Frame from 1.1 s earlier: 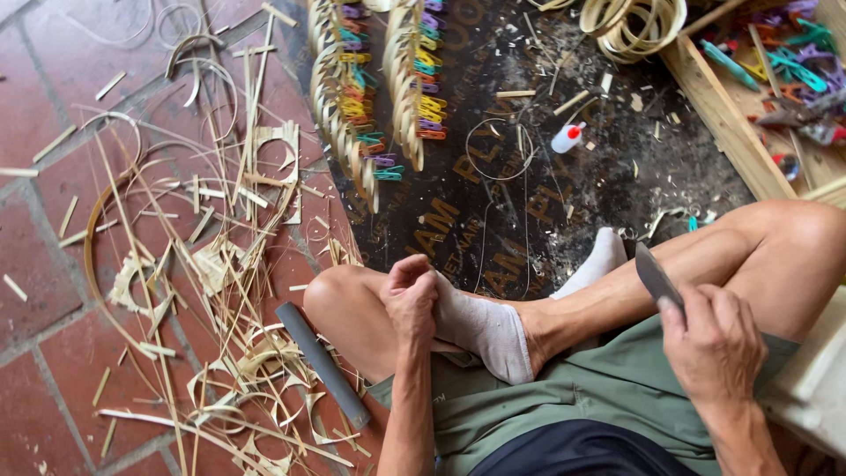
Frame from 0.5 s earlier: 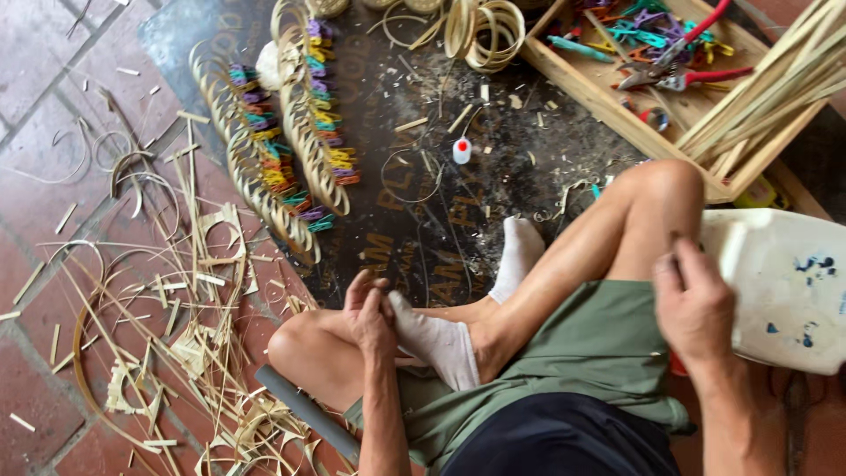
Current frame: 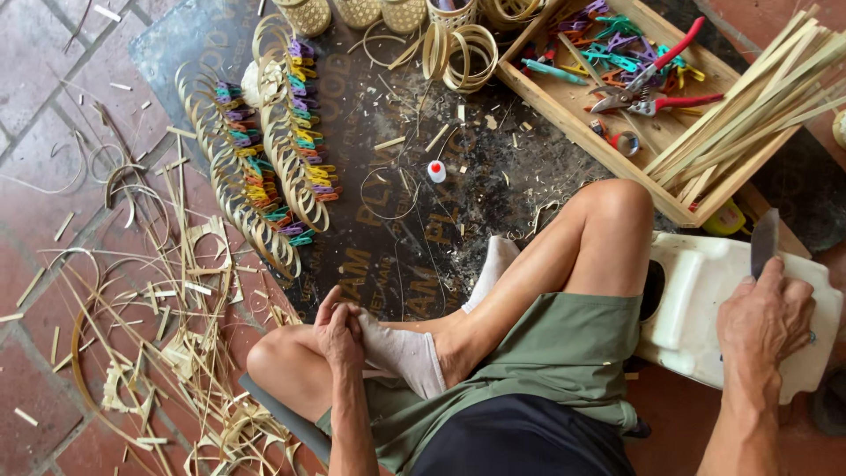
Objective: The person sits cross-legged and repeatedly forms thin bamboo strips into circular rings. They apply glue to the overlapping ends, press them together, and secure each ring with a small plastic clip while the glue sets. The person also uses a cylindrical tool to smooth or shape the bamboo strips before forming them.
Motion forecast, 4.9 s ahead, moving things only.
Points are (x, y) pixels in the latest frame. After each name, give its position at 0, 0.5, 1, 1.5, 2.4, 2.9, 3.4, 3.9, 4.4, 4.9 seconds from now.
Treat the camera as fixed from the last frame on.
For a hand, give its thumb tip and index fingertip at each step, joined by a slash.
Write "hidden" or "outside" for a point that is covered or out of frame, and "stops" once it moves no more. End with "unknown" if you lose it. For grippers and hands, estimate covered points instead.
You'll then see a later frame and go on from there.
knife with red handle: (763, 284) (756, 303) stops
small white glue bottle with red cap: (436, 172) (436, 172) (436, 173) (471, 133) (560, 86) stops
left hand: (343, 303)/(336, 286) (351, 302)/(349, 294) (364, 305)/(361, 298) (365, 307)/(362, 300) (366, 302)/(364, 297) (366, 305)/(364, 299) (365, 307)/(363, 300) (372, 306)/(370, 298) (414, 314)/(401, 298) (345, 360)/(340, 351)
right hand: (747, 284)/(772, 272) (534, 200)/(528, 176) (420, 185)/(432, 146) (449, 129)/(465, 105) (542, 80)/(550, 69) (698, 101)/(700, 88) (643, 137)/(641, 134) (633, 114)/(631, 110) (537, 166)/(535, 153) (444, 373)/(434, 371)

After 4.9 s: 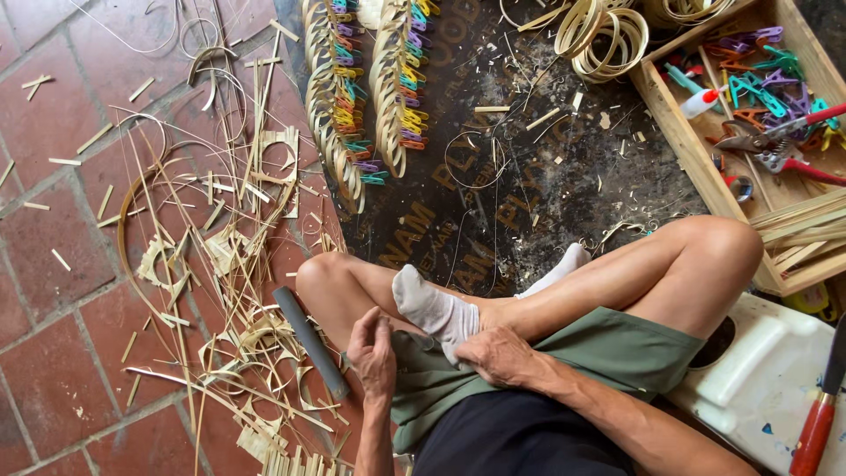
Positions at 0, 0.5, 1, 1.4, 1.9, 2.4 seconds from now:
thin loop of bamboo shaving: (475, 160) (475, 160) (475, 160) (475, 160) (600, 169) (619, 199)
left hand: (385, 318)/(381, 308) (415, 244)/(418, 234) (438, 251)/(417, 220) (438, 241)/(426, 206) (427, 248)/(421, 229) (440, 287)/(433, 283)
right hand: (476, 362)/(467, 357) (509, 325)/(498, 312) (521, 209)/(521, 202) (529, 180)/(528, 167) (521, 178)/(521, 159) (562, 300)/(564, 288)

